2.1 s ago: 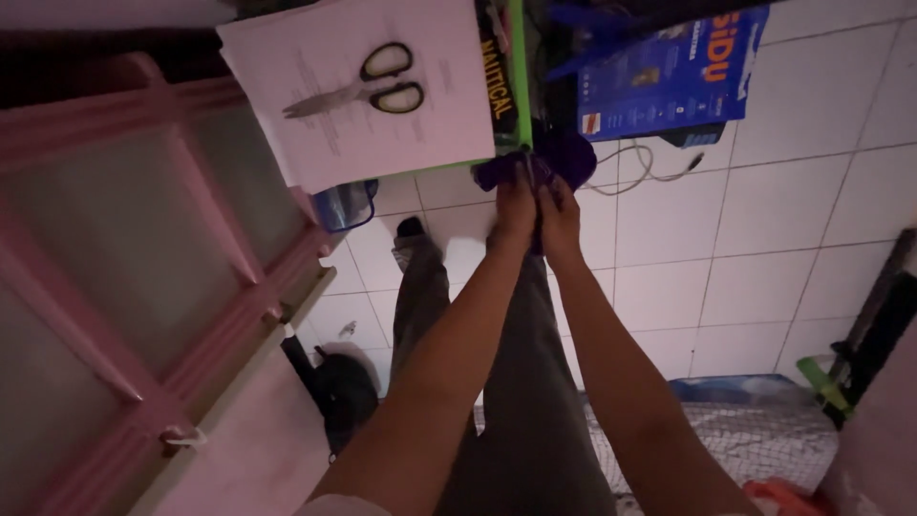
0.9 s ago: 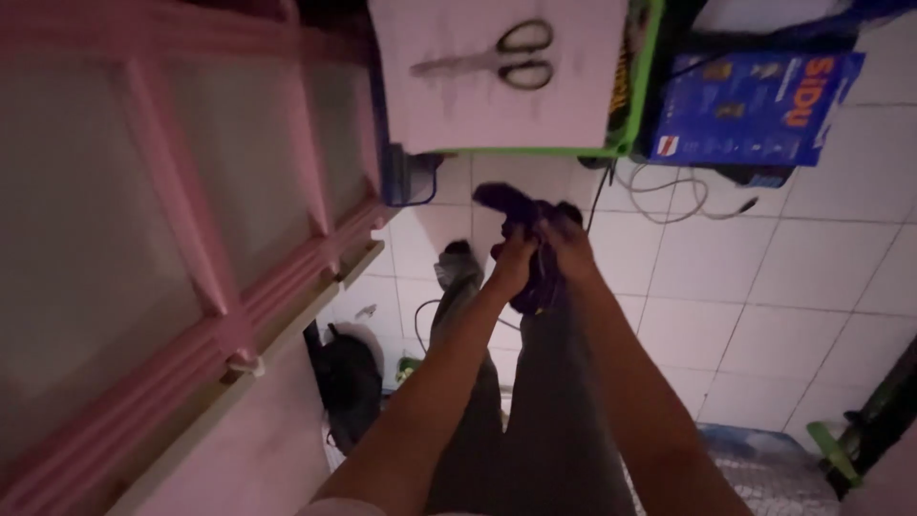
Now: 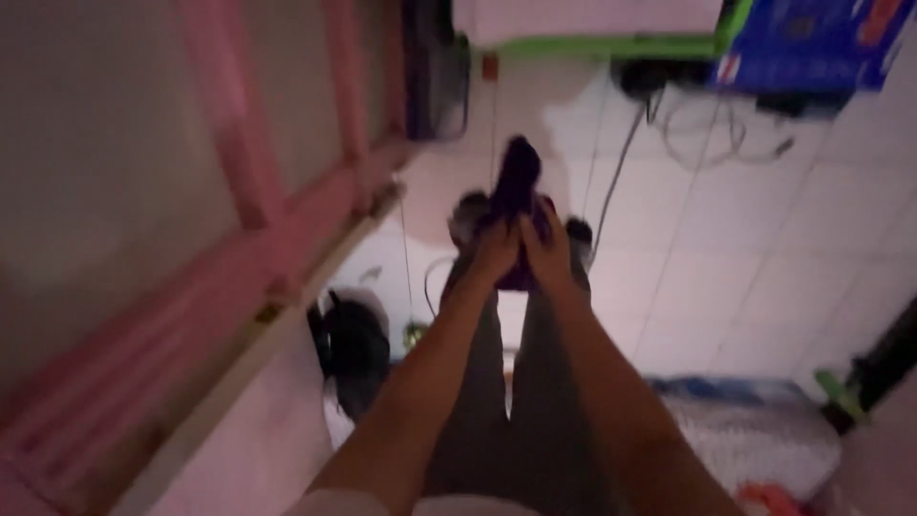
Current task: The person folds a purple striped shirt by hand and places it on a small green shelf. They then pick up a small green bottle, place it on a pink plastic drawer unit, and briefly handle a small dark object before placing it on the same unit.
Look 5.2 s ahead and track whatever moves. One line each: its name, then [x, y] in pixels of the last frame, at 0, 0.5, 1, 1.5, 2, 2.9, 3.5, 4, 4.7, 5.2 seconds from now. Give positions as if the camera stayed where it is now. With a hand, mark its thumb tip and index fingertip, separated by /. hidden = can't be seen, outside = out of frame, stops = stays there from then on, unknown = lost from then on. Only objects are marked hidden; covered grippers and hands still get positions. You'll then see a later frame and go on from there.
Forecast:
purple striped shirt: [517, 212] [591, 253] [633, 251] [627, 269] [666, 262] [843, 74] [873, 17] [853, 86] stops
left hand: [520, 224]/[509, 226] [621, 229]/[614, 214] [656, 213]/[638, 213] [648, 223]/[631, 214] [700, 288]/[674, 233] [859, 77]/[847, 36] [823, 64]/[814, 23] [861, 193]/[855, 156] outside outside
right hand: [526, 218]/[539, 198] [618, 231]/[606, 234] [655, 250]/[679, 213] [676, 233]/[657, 230] [703, 258]/[682, 253] outside [909, 73]/outside [875, 220]/[876, 213] outside/[903, 375] [865, 418]/[862, 414]

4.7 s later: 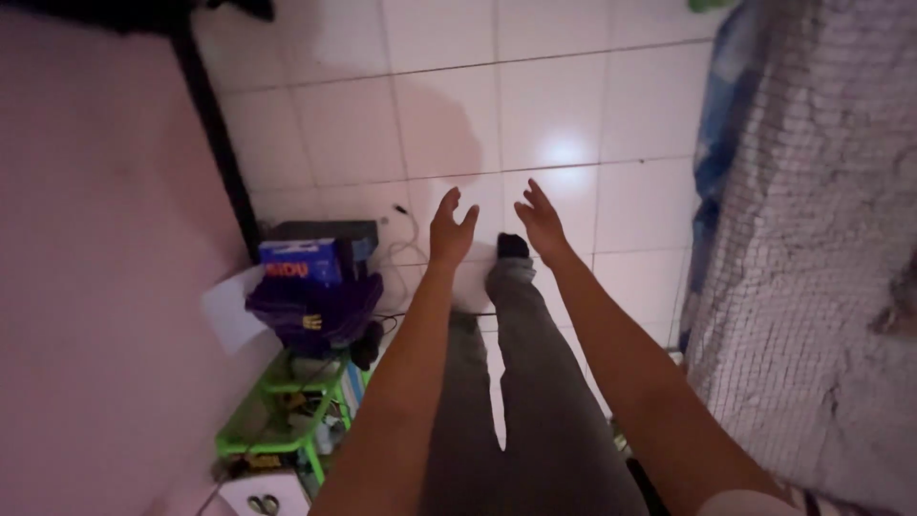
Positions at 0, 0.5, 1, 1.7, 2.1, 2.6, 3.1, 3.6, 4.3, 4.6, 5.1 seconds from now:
green bottle with yellow label: [708, 4] [708, 4] [708, 4] outside [710, 2] outside [499, 151] [349, 375] [343, 501] outside outside
left hand: [477, 208]/[456, 190] [590, 95]/[580, 80] outside outside outside outside [519, 186]/[497, 169] [351, 434]/[327, 418] outside outside outside
right hand: [519, 203]/[533, 180] [646, 119]/[652, 104] [726, 38]/[741, 34] outside outside outside [535, 200]/[529, 184] [342, 473]/[336, 468] outside outside outside

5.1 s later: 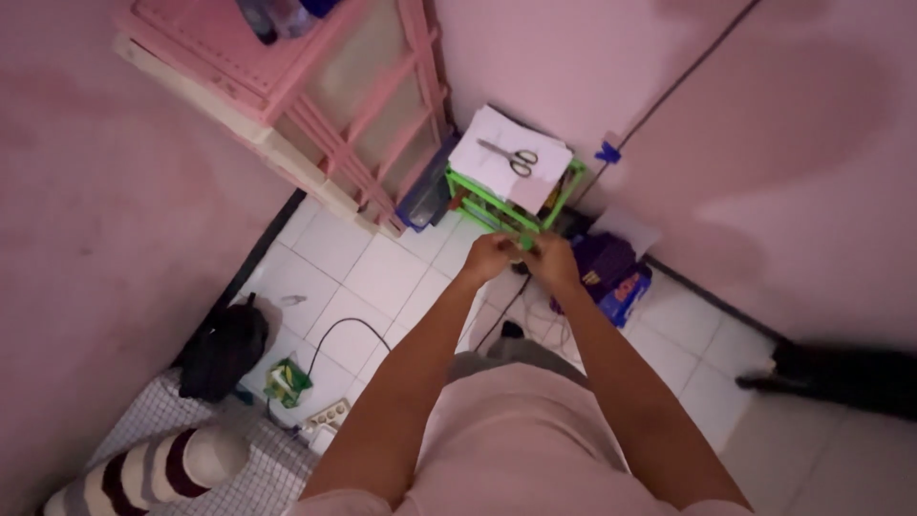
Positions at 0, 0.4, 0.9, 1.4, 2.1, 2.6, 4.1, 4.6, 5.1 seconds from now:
green bottle with yellow label: [524, 244] [464, 175] [272, 70] [180, 16] outside outside outside outside outside
left hand: [519, 254]/[517, 245] [451, 163]/[451, 155] [203, 24]/[206, 12] outside outside outside outside outside [344, 33]/outside
right hand: [520, 251]/[524, 241] [452, 164]/[465, 156] [210, 35]/[215, 17] outside outside outside outside outside [304, 12]/outside

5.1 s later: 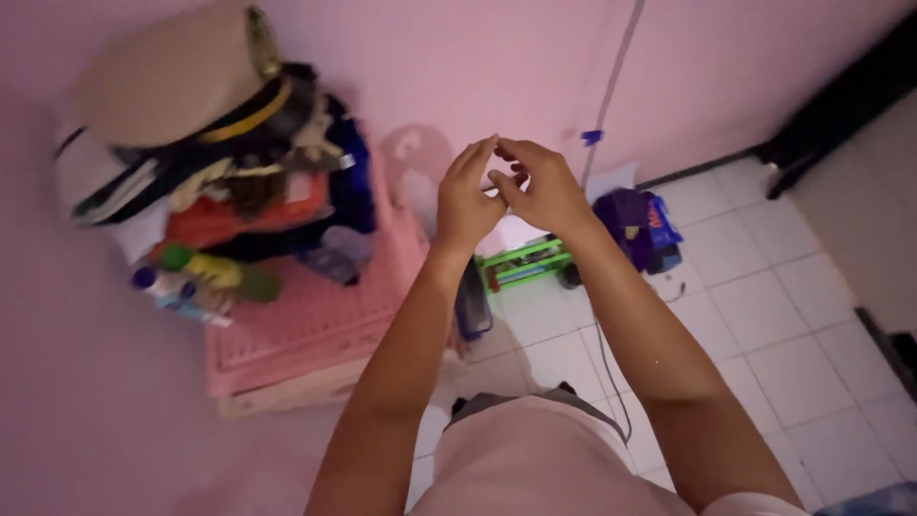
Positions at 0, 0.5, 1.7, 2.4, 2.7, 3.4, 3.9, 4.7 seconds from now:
left hand: [503, 177]/[500, 136] [692, 169]/[723, 127] outside outside outside outside outside outside
right hand: [495, 178]/[496, 145] [706, 166]/[720, 133] outside outside outside outside outside outside

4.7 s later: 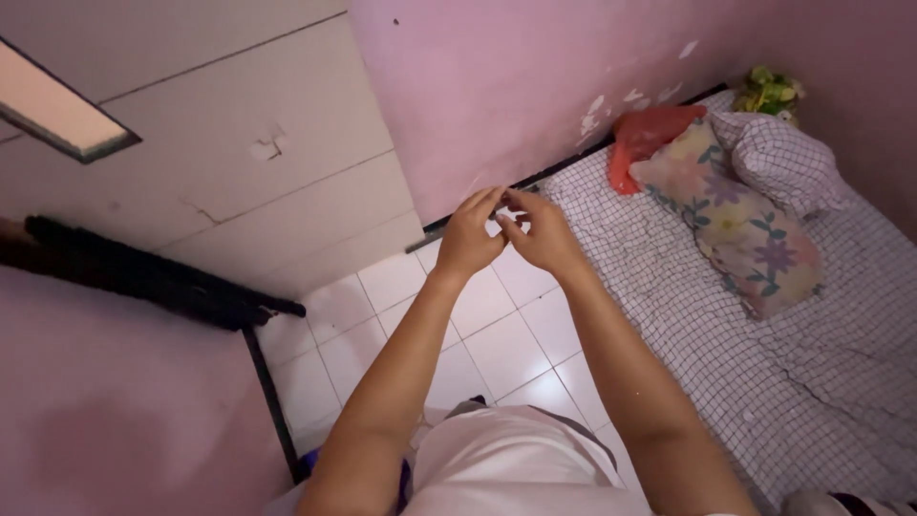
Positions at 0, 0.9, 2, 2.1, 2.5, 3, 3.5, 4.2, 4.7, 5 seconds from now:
small dark bottle: [491, 216] [491, 216] [491, 216] [491, 216] [491, 216] [491, 216] [491, 216] [491, 218] [509, 193] [518, 172]
left hand: [505, 227]/[507, 187] [531, 163]/[533, 124] [501, 133]/[493, 114] [493, 144]/[487, 124] [495, 183]/[489, 172] [492, 210]/[488, 203] [490, 212]/[489, 205] [492, 211]/[493, 210] [514, 183]/[513, 180] [522, 158]/[520, 158]
right hand: [498, 220]/[502, 191] [531, 158]/[532, 128] [520, 124]/[525, 106] [519, 136]/[525, 122] [516, 186]/[519, 179] [502, 217]/[506, 211] [493, 219]/[495, 214] [491, 211]/[493, 205] [508, 185]/[513, 179] [518, 160]/[521, 156]

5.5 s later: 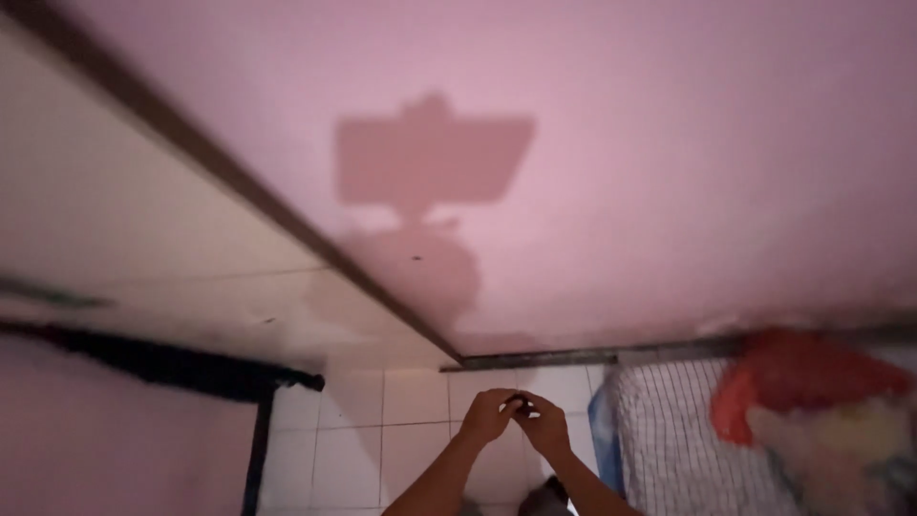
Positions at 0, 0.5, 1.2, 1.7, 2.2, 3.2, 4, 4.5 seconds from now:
small dark bottle: [520, 406] [342, 468] outside outside outside outside outside outside
left hand: [516, 405]/[521, 394] [341, 472]/[346, 450] outside outside outside outside outside outside
right hand: [513, 413]/[517, 392] [336, 487]/[320, 468] outside outside outside outside outside outside

